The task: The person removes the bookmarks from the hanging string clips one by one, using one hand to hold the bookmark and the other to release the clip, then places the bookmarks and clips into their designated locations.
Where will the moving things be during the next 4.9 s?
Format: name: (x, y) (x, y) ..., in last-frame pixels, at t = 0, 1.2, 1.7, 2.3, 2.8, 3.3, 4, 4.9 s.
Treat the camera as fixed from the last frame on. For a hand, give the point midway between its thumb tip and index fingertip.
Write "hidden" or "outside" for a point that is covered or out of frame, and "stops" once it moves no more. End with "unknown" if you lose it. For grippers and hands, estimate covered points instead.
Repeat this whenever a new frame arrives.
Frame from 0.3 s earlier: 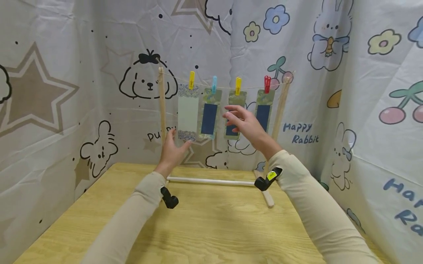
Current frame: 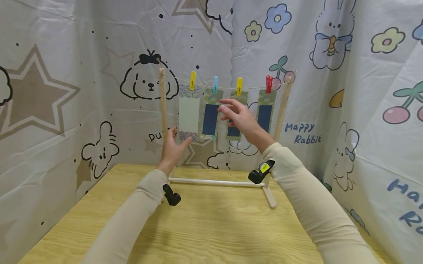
yellow clothespin: (193, 81) (193, 81) (193, 81) (192, 82) (193, 83) (193, 82) (195, 74) (200, 77)
right hand: (220, 105) (203, 82) (197, 78) (193, 74) (195, 77) (196, 77) (200, 70) (205, 73)

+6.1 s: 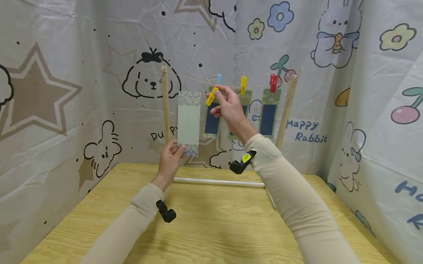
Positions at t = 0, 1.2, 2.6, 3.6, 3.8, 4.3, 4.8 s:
pale green bookmark with floral ends: (189, 125) (184, 142) (183, 159) (182, 171) (181, 174) (179, 189) (180, 202)
yellow clothespin: (212, 96) (231, 124) (247, 150) (252, 168) (252, 171) (252, 183) (251, 195)
left hand: (186, 143) (181, 161) (180, 177) (177, 185) (177, 188) (175, 200) (174, 209)
right hand: (214, 90) (232, 117) (247, 142) (251, 161) (251, 164) (250, 175) (247, 186)

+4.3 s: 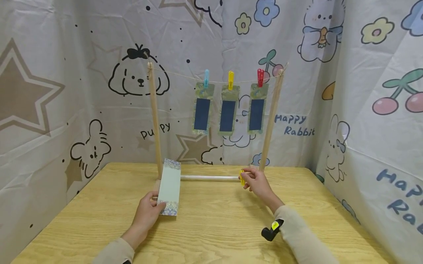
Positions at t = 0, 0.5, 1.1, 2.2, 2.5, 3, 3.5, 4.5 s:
pale green bookmark with floral ends: (170, 186) (171, 199) (169, 200) (166, 201) (167, 202) stops
yellow clothespin: (243, 177) (242, 190) hidden (235, 187) (235, 188) (235, 188) (235, 188) (237, 192)
left hand: (166, 198) (165, 206) (161, 203) (159, 206) (160, 207) (161, 207) (162, 208) (165, 201)
right hand: (241, 170) (238, 181) (238, 182) (233, 184) (232, 184) (232, 185) (232, 185) (233, 182)

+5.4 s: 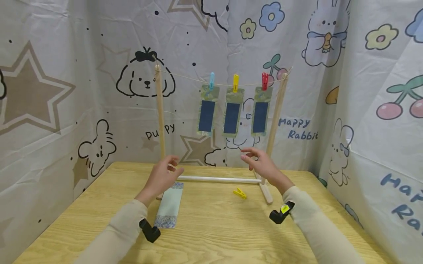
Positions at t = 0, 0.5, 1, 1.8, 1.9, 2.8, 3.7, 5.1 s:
left hand: (183, 163) (187, 152) (190, 144) (193, 134) (193, 133) (199, 126) (201, 122) (202, 124)
right hand: (239, 153) (241, 138) (243, 126) (242, 113) (241, 111) (232, 89) (215, 79) (213, 80)

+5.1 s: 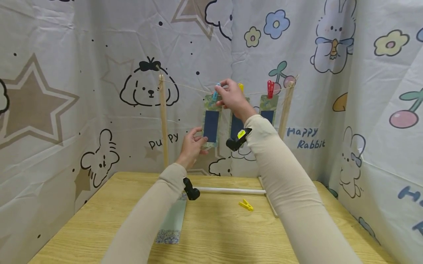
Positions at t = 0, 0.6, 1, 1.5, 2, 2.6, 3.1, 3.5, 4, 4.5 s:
navy bookmark with green border: (211, 122) (212, 120) (210, 121) (210, 120) (210, 120) (209, 121) (208, 125) (206, 125) (206, 128) (206, 131)
light blue clothespin: (215, 93) (216, 93) (216, 92) (218, 88) (221, 85) (225, 87) (226, 93) (229, 96) (230, 101) (233, 106)
left hand: (206, 133) (206, 132) (206, 132) (204, 131) (204, 131) (205, 132) (202, 137) (201, 138) (201, 140) (201, 144)
right hand: (217, 88) (218, 87) (220, 86) (223, 83) (225, 81) (228, 84) (229, 89) (232, 91) (234, 97) (235, 102)

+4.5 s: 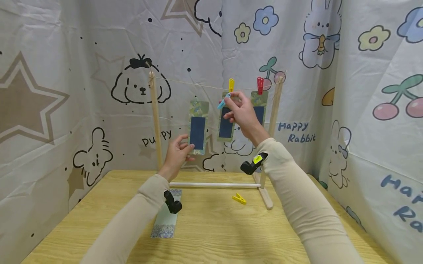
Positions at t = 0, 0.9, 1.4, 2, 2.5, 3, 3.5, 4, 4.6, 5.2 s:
navy bookmark with green border: (198, 128) (195, 133) (194, 136) (192, 141) (192, 144) (190, 148) (189, 150) (186, 152) (184, 157) (181, 163)
light blue clothespin: (223, 103) (226, 112) (227, 117) (232, 128) (232, 132) (233, 134) (234, 136) (235, 140) (237, 144) (239, 148)
left hand: (193, 140) (191, 145) (189, 148) (186, 152) (186, 156) (184, 159) (183, 162) (181, 164) (179, 168) (176, 174)
right hand: (225, 98) (229, 107) (229, 113) (233, 123) (234, 126) (234, 129) (236, 130) (237, 134) (239, 138) (240, 144)

